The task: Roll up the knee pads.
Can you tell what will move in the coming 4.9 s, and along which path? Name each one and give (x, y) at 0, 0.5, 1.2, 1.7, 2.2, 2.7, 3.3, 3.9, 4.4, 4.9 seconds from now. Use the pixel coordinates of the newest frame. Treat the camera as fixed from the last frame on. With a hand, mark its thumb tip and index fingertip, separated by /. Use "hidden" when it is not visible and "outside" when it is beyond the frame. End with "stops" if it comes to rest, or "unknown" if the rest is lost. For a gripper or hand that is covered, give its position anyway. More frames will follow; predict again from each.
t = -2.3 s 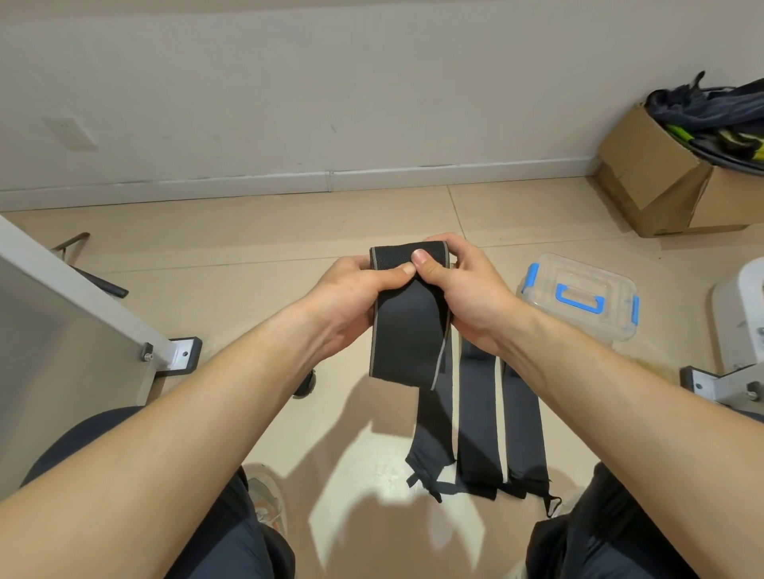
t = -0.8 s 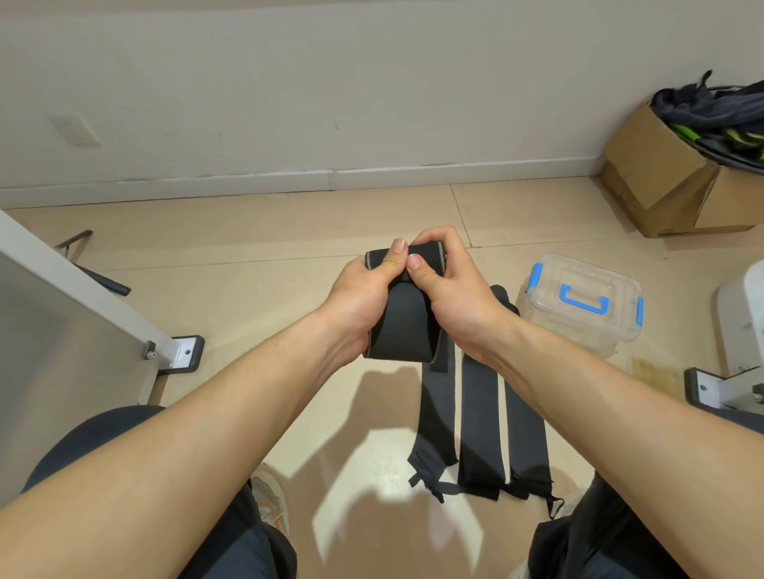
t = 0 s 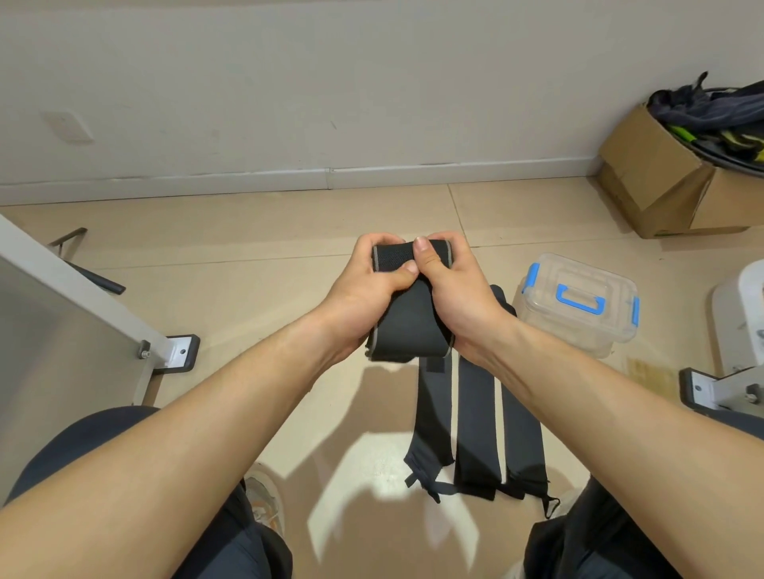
black knee wrap with grey edging: (411, 298) (400, 301) (407, 294) (397, 295) (382, 271) (354, 256) (345, 256) (371, 266) (414, 292) (405, 302)
left hand: (417, 264)/(405, 248) (402, 245)/(400, 255) (411, 256)/(398, 243) (399, 248)/(395, 258) (360, 229)/(367, 242) (320, 220)/(328, 230) (305, 208)/(284, 213) (362, 222)/(345, 208) (415, 269)/(406, 244) (413, 247)/(406, 255)
right hand: (412, 236)/(413, 242) (399, 258)/(404, 245) (408, 232)/(406, 253) (403, 255)/(406, 244) (417, 254)/(403, 267) (393, 294)/(406, 291) (398, 305)/(402, 320) (411, 312)/(415, 316) (426, 231)/(399, 261) (402, 256)/(406, 262)

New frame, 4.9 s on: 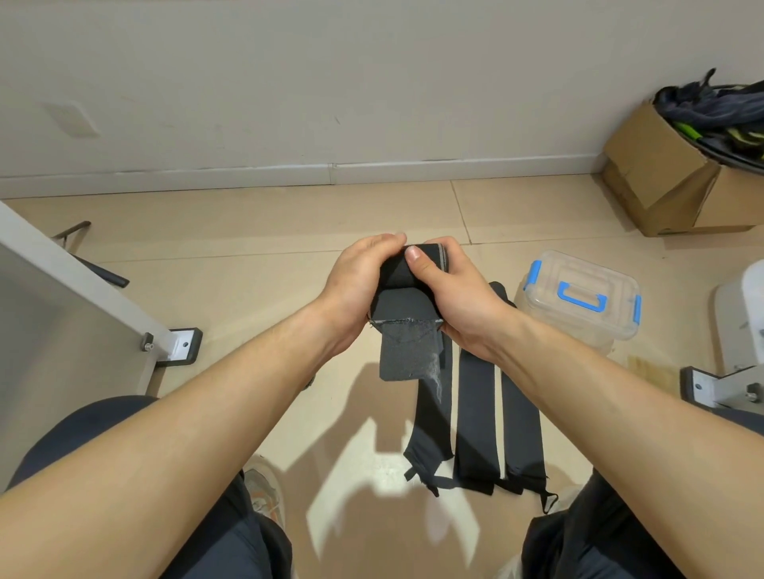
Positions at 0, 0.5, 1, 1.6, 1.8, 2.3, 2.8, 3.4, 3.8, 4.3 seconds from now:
black knee wrap with grey edging: (406, 296) (398, 296) (407, 292) (404, 288) (401, 282) (382, 273) (404, 284) (416, 291) (414, 281) (388, 265)
left hand: (414, 241)/(408, 249) (406, 255)/(414, 277) (416, 273)/(404, 260) (408, 257)/(414, 279) (403, 252)/(406, 271) (384, 249)/(383, 262) (405, 265)/(427, 258) (421, 271)/(432, 261) (408, 257)/(421, 255) (378, 242)/(390, 249)
right hand: (404, 250)/(407, 256) (397, 266)/(405, 258) (411, 245)/(389, 276) (399, 263)/(406, 272) (401, 256)/(401, 252) (396, 282)/(392, 282) (414, 258)/(416, 263) (420, 261)/(428, 260) (427, 248)/(417, 245) (402, 289)/(406, 288)

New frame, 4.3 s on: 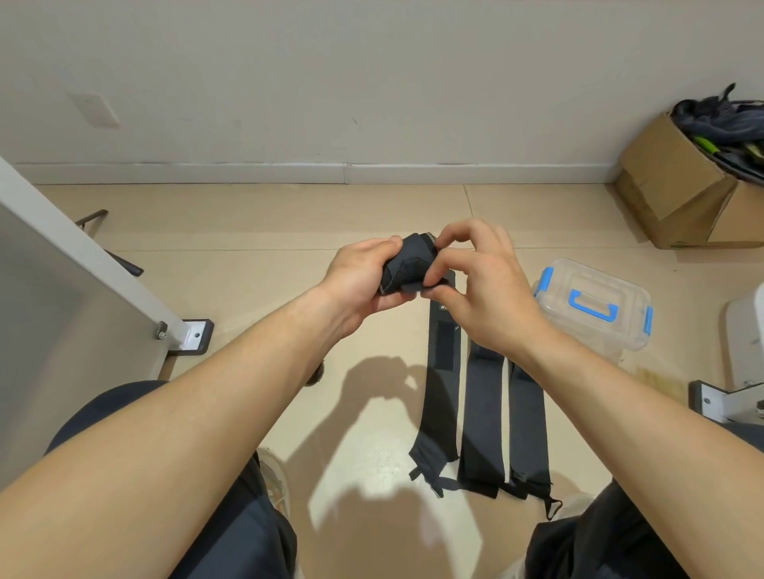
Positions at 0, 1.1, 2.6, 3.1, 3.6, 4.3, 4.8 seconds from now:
black knee wrap with grey edging: (409, 264) (397, 311) (344, 326) (348, 333) stops
black knee wrap with small white label: (442, 387) (442, 387) (442, 387) (442, 387) (447, 351) (450, 341) (509, 361)
left hand: (400, 241)/(412, 248) (396, 279)/(394, 292) (346, 350)/(345, 335) (370, 358)/(377, 356) (429, 423)/(415, 419) (428, 396)/(427, 396) (415, 307)/(438, 304)
right hand: (423, 288)/(427, 287) (395, 322)/(389, 286) (340, 340)/(345, 318) (398, 340)/(406, 328) (455, 414)/(459, 411) (444, 398)/(444, 404) (464, 299)/(460, 300)

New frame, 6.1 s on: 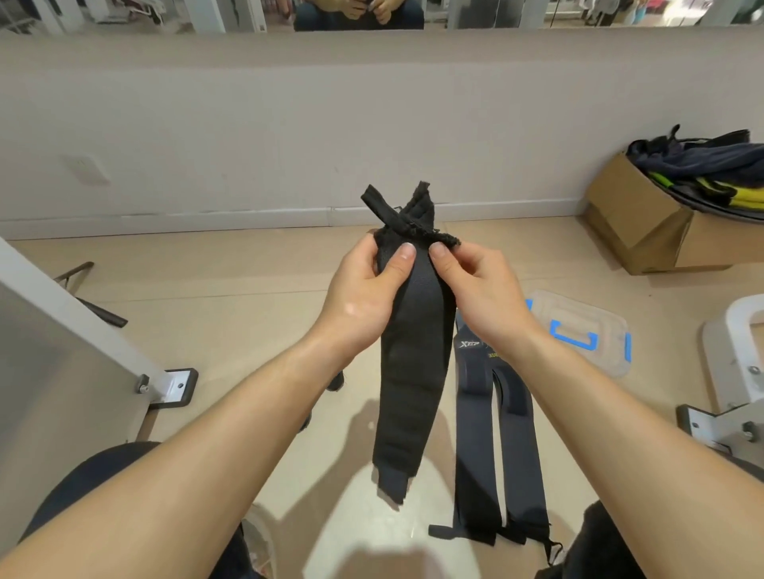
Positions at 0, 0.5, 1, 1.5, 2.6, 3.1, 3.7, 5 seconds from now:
black knee wrap with small white label: (415, 334) (419, 308) (424, 343) (421, 336) (424, 351) (430, 342) (424, 343) (407, 344)
left hand: (407, 242)/(412, 240) (402, 248)/(418, 247) (410, 257)/(412, 239) (397, 266)/(420, 249) (427, 294)/(429, 274) (416, 284)/(424, 265) (420, 281)/(411, 254) (408, 292)/(402, 290)
right hand: (433, 242)/(421, 269) (430, 246)/(430, 253) (432, 255)/(417, 243) (454, 255)/(435, 254) (424, 289)/(431, 262) (432, 268)/(423, 249) (432, 282)/(431, 267) (418, 293)/(421, 276)

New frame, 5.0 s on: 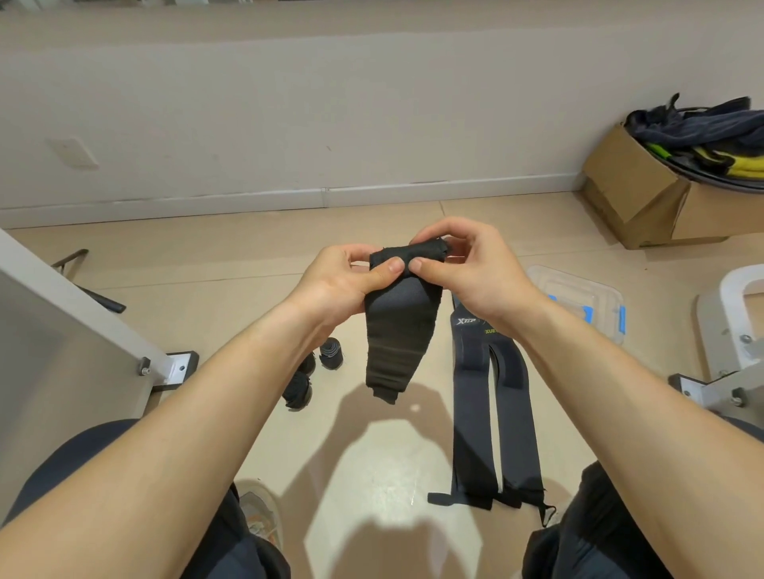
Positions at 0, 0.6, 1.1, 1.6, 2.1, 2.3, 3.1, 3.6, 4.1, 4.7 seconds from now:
black knee wrap with small white label: (401, 316) (408, 339) (402, 328) (422, 334) (399, 323) (417, 338) (402, 326) (404, 322) (407, 331) (390, 330)
left hand: (400, 264)/(395, 262) (404, 251)/(409, 252) (407, 277)/(401, 257) (407, 265)/(408, 267) (410, 281)/(408, 259) (411, 288)/(409, 260) (398, 253)/(405, 264) (401, 260)/(389, 250) (410, 267)/(403, 264) (395, 266)/(393, 255)
right hand: (410, 264)/(413, 246) (416, 277)/(413, 257) (404, 256)/(410, 263) (410, 260)/(411, 257) (408, 247)/(407, 271) (407, 262)/(408, 268) (405, 271)/(406, 252) (411, 231)/(396, 251) (411, 253)/(411, 258) (401, 257)/(400, 258)

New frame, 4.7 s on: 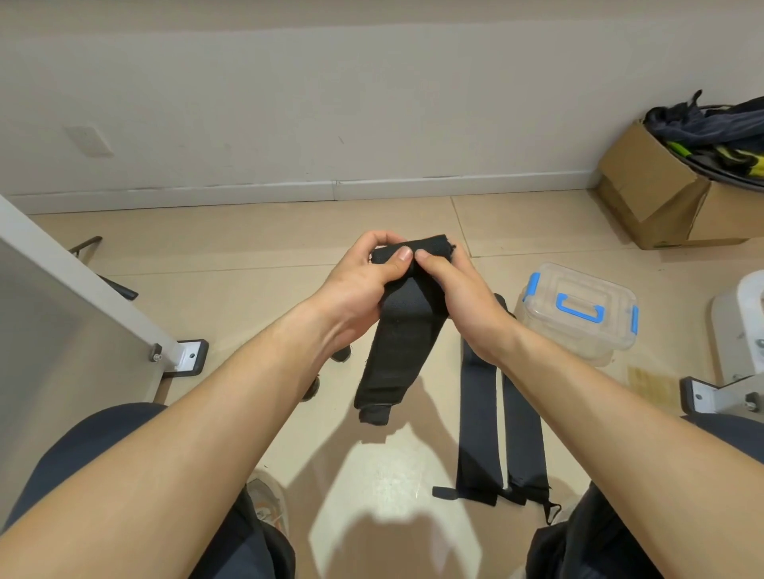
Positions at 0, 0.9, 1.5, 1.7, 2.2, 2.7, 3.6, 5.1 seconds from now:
black knee wrap with small white label: (403, 322) (416, 321) (417, 327) (414, 325) (412, 320) (416, 316) (418, 315) (409, 308)
left hand: (410, 258)/(408, 246) (404, 241)/(402, 252) (415, 263)/(406, 244) (420, 238)/(414, 255) (411, 253)/(404, 241) (412, 226)/(429, 259) (419, 268)/(410, 249) (412, 242)/(406, 256)
right hand: (417, 249)/(414, 251) (417, 249)/(415, 246) (422, 239)/(407, 253) (419, 249)/(412, 257) (418, 241)/(403, 254) (414, 250)/(413, 254) (422, 244)/(399, 260) (412, 254)/(410, 251)

